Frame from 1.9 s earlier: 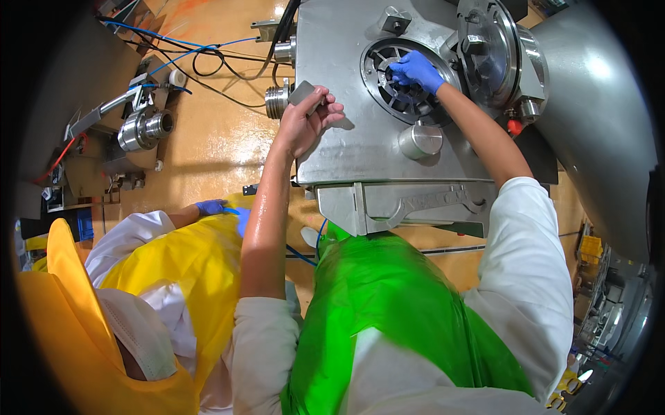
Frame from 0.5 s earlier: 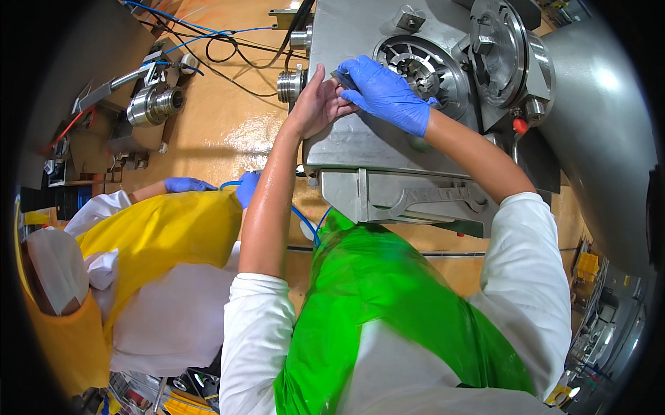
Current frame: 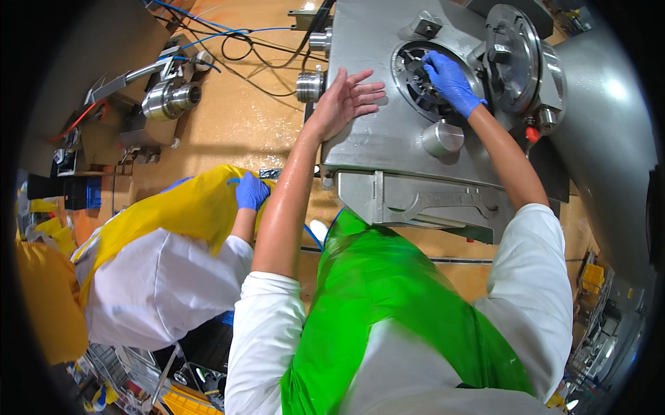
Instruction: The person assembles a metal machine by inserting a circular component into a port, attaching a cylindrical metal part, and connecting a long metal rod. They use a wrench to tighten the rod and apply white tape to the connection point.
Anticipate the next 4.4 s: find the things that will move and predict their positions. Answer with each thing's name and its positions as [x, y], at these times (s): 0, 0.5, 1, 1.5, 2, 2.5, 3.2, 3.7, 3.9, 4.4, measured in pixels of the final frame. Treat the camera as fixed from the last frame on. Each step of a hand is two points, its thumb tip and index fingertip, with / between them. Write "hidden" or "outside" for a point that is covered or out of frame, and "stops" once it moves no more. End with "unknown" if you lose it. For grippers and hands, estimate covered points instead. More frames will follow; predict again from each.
cylindrical metal cam insert: hidden hidden hidden hidden hidden hidden [162, 320] [172, 305] [171, 308] [140, 345]
curved thin metal plate: hidden hidden hidden hidden hidden hidden hidden [206, 348] [209, 348] [219, 342]
left hand: [339, 67]/[372, 73] [356, 65]/[382, 70] [360, 122]/[356, 114] [302, 336]/[306, 336] [265, 350]/[272, 352] [208, 339]/[210, 338] [189, 353]/[193, 356] [193, 345]/[200, 349] [198, 347]/[203, 351] [184, 355]/[186, 357]
right hand: [424, 66]/[424, 60] [432, 69]/[432, 64] [391, 34]/[382, 22] [291, 260]/[278, 253] [319, 237]/[326, 236] [235, 272]/[240, 269] [166, 325]/[169, 322] [181, 313]/[177, 306] [175, 314]/[174, 309] [146, 348]/[146, 347]

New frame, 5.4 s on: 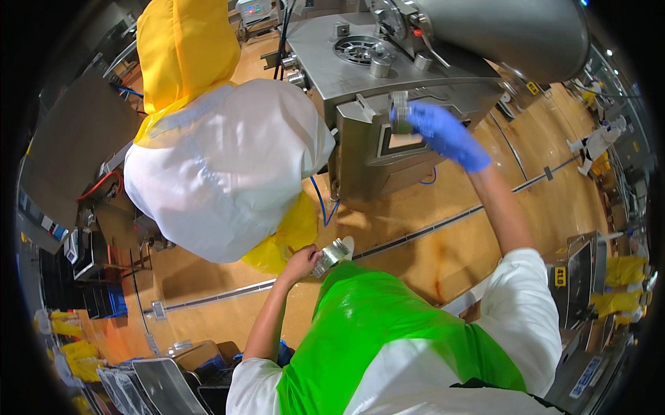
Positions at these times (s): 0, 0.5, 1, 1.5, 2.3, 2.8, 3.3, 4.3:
cylindrical metal cam insert: [400, 112] [364, 46] [359, 50] [365, 49] stops
curved thin metal plate: [332, 254] [364, 192] [358, 128] [349, 67] [322, 55] [333, 47] [330, 52] [325, 52]
left hand: [321, 254]/[317, 257] [353, 192]/[351, 196] [346, 129]/[346, 137] [339, 66]/[340, 74] [313, 58]/[317, 63] [323, 50]/[320, 54] stops
right hand: [405, 118]/[392, 116] [357, 43]/[359, 49] [362, 62]/[364, 56] [363, 66]/[363, 65] [344, 54]/[344, 54] [348, 43]/[352, 45] [337, 52]/[339, 50] [330, 54]/[334, 52]

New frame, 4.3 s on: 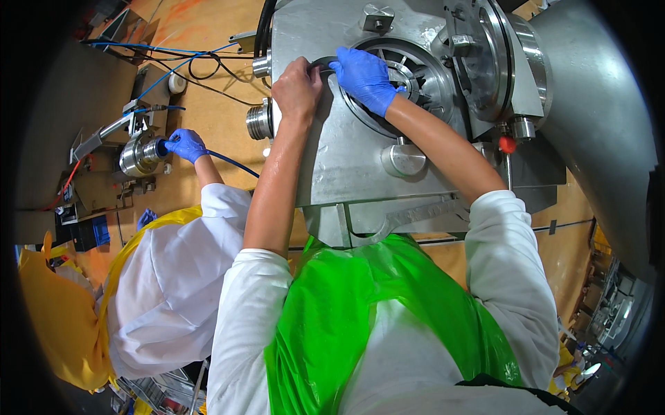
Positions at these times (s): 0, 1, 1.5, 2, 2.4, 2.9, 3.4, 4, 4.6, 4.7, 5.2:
curved thin metal plate: [323, 62] [367, 47] [371, 51] [372, 55] [366, 56] [371, 58] [367, 67] [370, 58] [368, 53] [369, 46] [325, 41]
left hand: [319, 66]/[305, 70] [361, 51]/[349, 53] [373, 63]/[358, 65] [373, 71]/[358, 69] [363, 74]/[350, 71] [332, 56]/[317, 60] [337, 54]/[321, 58] [335, 54]/[320, 58] [368, 64]/[352, 53] [366, 58]/[354, 52] [322, 43]/[309, 45]
right hand: [333, 66]/[343, 62] [382, 42]/[377, 33] [383, 46]/[380, 40] [382, 47]/[378, 42] [378, 54]/[374, 45] [386, 63]/[383, 53] [369, 68]/[373, 68] [379, 55]/[377, 49] [378, 53]/[373, 44] [380, 46]/[376, 37] [334, 44]/[337, 36]

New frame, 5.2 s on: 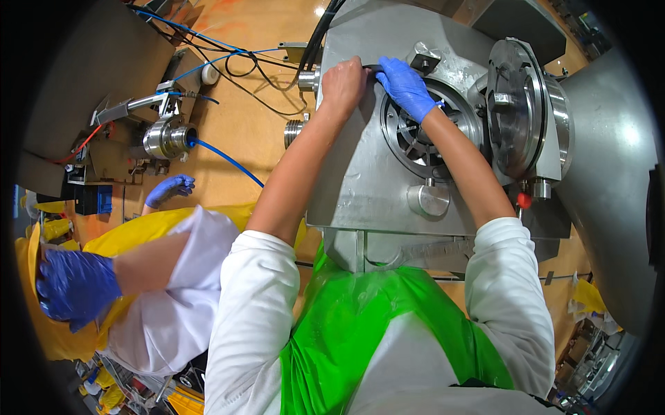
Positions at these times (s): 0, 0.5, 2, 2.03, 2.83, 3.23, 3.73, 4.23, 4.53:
curved thin metal plate: [371, 68] [369, 67] [414, 89] [414, 89] [414, 87] [406, 92] [403, 97] hidden hidden
left hand: [369, 70]/[356, 70] [366, 69]/[353, 71] [403, 100]/[399, 94] [403, 98]/[399, 93] [401, 93]/[398, 90] [396, 110]/[390, 105] [398, 103]/[380, 91] [397, 100]/[376, 89] [413, 120]/[396, 87]
right hand: [378, 74]/[382, 66] [375, 73]/[382, 68] [425, 87]/[426, 81] [425, 87]/[426, 81] [427, 85]/[429, 80] [413, 88]/[413, 83] [418, 106]/[410, 94] [425, 109]/[423, 100] [428, 117]/[428, 110]

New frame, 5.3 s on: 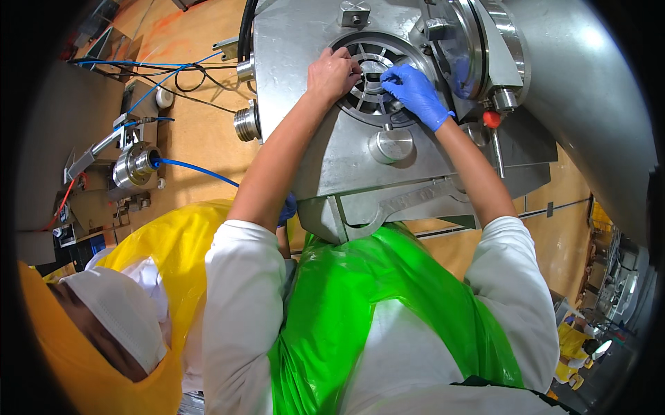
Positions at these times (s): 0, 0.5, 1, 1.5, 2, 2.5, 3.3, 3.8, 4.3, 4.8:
blue air hose: [199, 169] [199, 169] [199, 169] [199, 169] [199, 169] hidden hidden hidden [286, 141] [436, 259]
left hand: [356, 79]/[357, 70] [348, 73]/[349, 69] [351, 65]/[351, 57] [328, 115]/[317, 104] [322, 311]/[317, 309] [321, 346]/[324, 346] [304, 330]/[306, 331] [258, 326]/[259, 325] [251, 316]/[249, 307] [249, 307]/[246, 304]
right hand: [383, 83]/[382, 76] [363, 85]/[368, 80] [391, 79]/[392, 77] [401, 128]/[392, 122] [241, 186]/[234, 181] [169, 157]/[176, 154] [188, 133]/[193, 130] [211, 128]/[216, 127] [258, 209]/[262, 205] [388, 296]/[381, 284]

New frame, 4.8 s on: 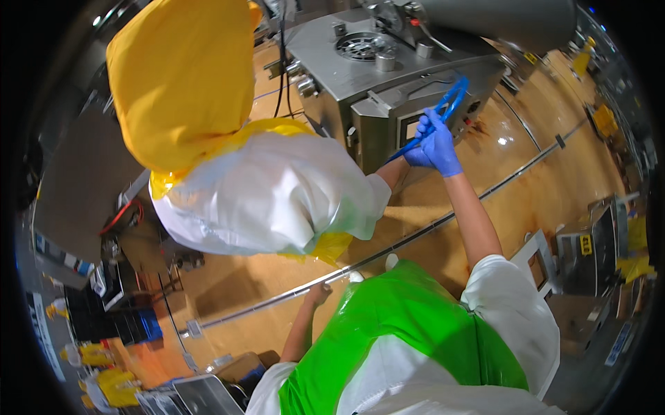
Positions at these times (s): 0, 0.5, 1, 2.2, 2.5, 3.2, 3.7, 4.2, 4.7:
blue air hose: [449, 102] [519, 215] [534, 348] [530, 343] [550, 309] [563, 314] stops
left hand: [330, 289]/[326, 290] [394, 110]/[392, 117] [383, 96]/[384, 98] [376, 91]/[390, 95] [383, 94]/[385, 100] [429, 216]/[427, 213] [387, 249]/[385, 245] [373, 293]/[368, 286] [381, 333]/[381, 329]
right hand: [430, 112]/[422, 113] [558, 204]/[544, 200] [597, 330]/[587, 333] [586, 341]/[583, 346] [596, 335]/[594, 337] outside outside outside outside

